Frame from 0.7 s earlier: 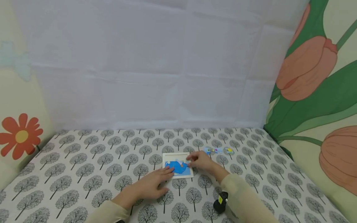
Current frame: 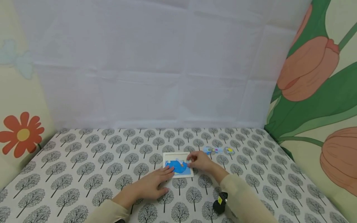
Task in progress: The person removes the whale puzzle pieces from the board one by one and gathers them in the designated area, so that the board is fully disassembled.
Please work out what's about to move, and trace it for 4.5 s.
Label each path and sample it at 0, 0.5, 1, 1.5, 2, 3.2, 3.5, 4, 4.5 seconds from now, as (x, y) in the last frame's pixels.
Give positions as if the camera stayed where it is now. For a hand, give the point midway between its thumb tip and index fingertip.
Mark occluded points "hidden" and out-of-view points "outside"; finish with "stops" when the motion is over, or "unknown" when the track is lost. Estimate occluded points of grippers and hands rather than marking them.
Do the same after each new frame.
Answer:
blue whale-tail puzzle piece: (186, 165) (186, 165) (186, 165) (186, 164) (186, 164) (186, 163) (186, 163) (186, 163) (193, 159)
right hand: (175, 162) (175, 162) (175, 162) (175, 162) (176, 160) (176, 159) (176, 159) (177, 158) (183, 153)

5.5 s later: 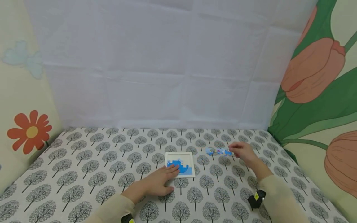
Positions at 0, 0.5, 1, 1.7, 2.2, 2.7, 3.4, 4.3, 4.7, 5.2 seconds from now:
blue whale-tail puzzle piece: (228, 153) (235, 156) (236, 159) stops
right hand: (216, 147) (224, 150) (225, 154) (225, 156) (225, 155) (212, 147) (186, 149) (171, 158) stops

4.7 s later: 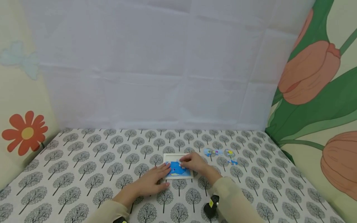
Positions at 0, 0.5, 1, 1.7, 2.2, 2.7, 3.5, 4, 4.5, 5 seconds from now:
blue whale-body puzzle piece: (177, 165) (177, 166) (177, 165) (178, 164) (179, 164) (189, 160) (212, 154) (220, 158) (222, 160) (222, 161)
right hand: (168, 161) (168, 162) (168, 161) (169, 160) (169, 159) (180, 155) (203, 150) (210, 153) (212, 155) (212, 156)

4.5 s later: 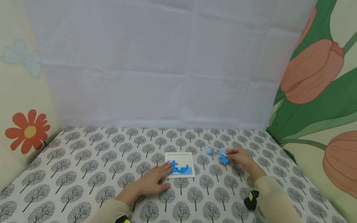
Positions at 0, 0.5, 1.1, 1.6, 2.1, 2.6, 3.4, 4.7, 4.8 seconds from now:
right hand: (214, 154) (213, 155) (212, 155) (213, 154) (212, 151) (198, 146) (170, 154) (163, 160) (163, 160)

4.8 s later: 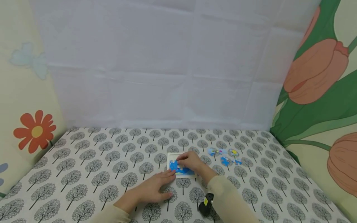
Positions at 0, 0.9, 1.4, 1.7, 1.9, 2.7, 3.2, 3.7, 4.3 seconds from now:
blue whale-head puzzle piece: (174, 165) (174, 165) (174, 164) (174, 164) (174, 164) (175, 162) (179, 157) (193, 149) (209, 153)
right hand: (166, 160) (166, 160) (166, 160) (166, 160) (166, 160) (167, 158) (171, 153) (184, 145) (199, 149)

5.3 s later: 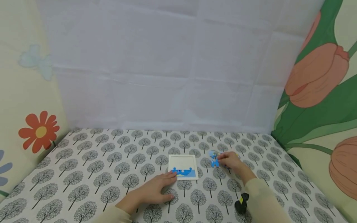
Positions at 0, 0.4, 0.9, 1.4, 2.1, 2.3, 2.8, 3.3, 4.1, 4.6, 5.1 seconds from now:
right hand: (206, 158) (205, 159) (205, 159) (205, 158) (201, 155) (197, 155) (183, 163) (182, 168) stops

